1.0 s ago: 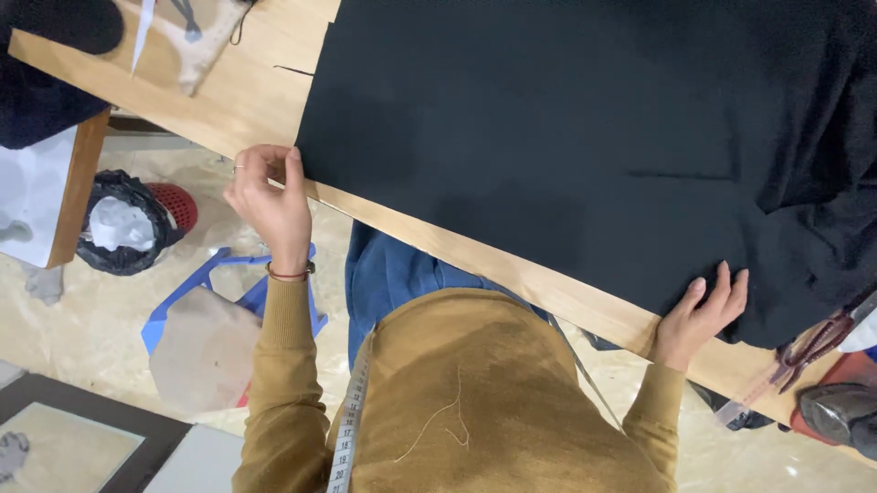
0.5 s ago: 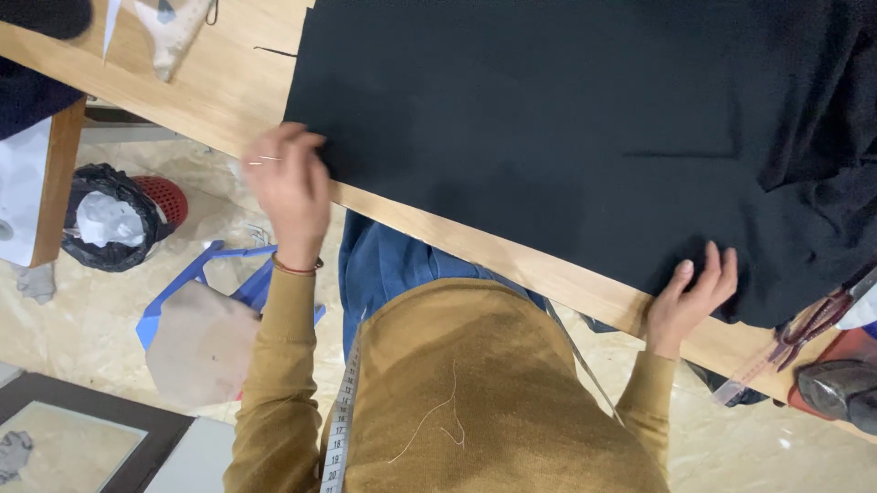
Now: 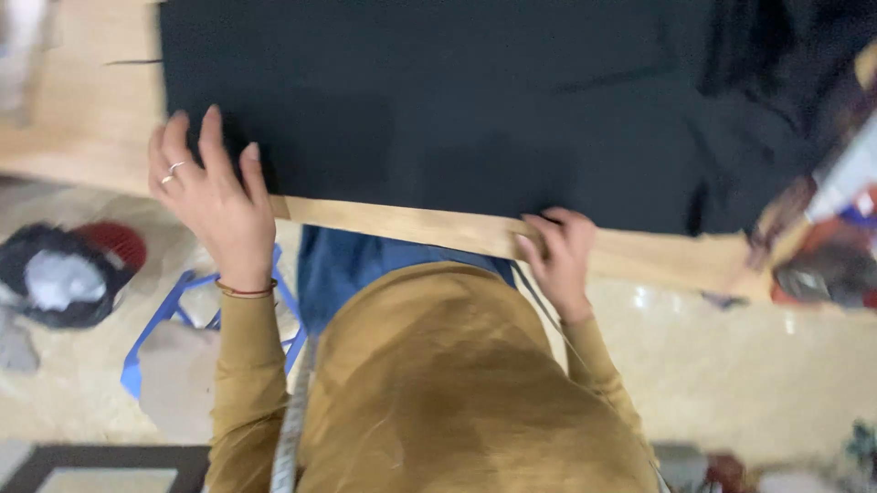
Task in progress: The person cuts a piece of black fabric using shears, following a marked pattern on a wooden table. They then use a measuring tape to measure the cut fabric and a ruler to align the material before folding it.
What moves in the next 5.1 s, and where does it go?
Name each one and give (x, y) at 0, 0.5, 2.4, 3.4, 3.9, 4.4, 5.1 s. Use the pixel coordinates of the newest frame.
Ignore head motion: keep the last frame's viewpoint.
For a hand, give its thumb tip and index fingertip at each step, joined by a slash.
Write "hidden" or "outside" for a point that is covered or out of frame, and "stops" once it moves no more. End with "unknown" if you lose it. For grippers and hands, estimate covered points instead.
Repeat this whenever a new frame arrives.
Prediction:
clear plastic ruler with red markings: (770, 233) (770, 233) (770, 233) (790, 210) (776, 202) (831, 186) (52, 171)
left hand: (254, 149)/(228, 118) (272, 124)/(217, 93) (224, 145)/(203, 137) (248, 159)/(199, 117) (238, 163)/(189, 118) (241, 160)/(186, 119) outside/(91, 181)
right hand: (522, 238)/(528, 220) (594, 257)/(588, 255) (797, 209)/(815, 205) (741, 259)/(762, 258) (730, 241)/(742, 239) (788, 256)/(777, 252) (244, 308)/(239, 278)

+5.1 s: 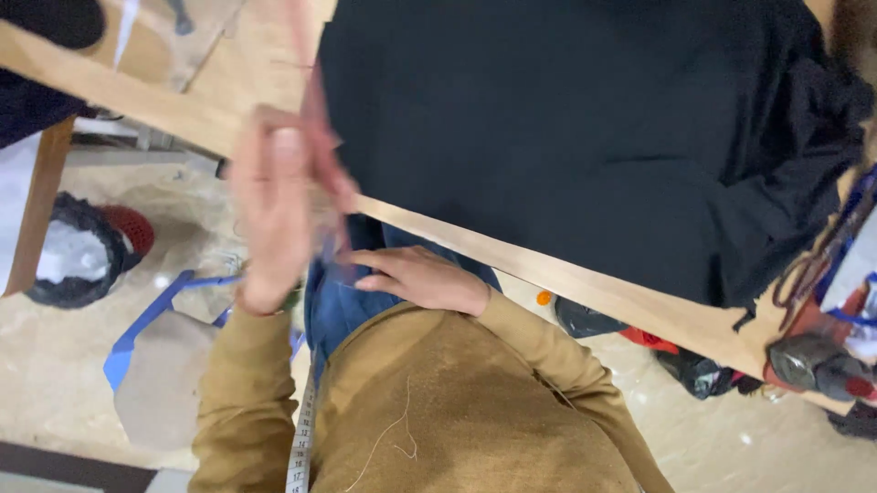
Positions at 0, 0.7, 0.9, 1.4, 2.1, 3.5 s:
clear plastic ruler with red markings: (312, 123) (368, 187) (369, 182) (369, 186) (369, 184) (239, 104)
left hand: (277, 129)/(324, 138) (332, 289)/(334, 304) (328, 292)/(323, 259) (333, 298)/(336, 266) (334, 300)/(337, 265) (274, 166)/(253, 156)
right hand: (353, 282)/(341, 258) (450, 260)/(436, 239) (453, 256)/(438, 234) (451, 254)/(436, 233) (452, 252)/(439, 235) (523, 260)/(512, 240)

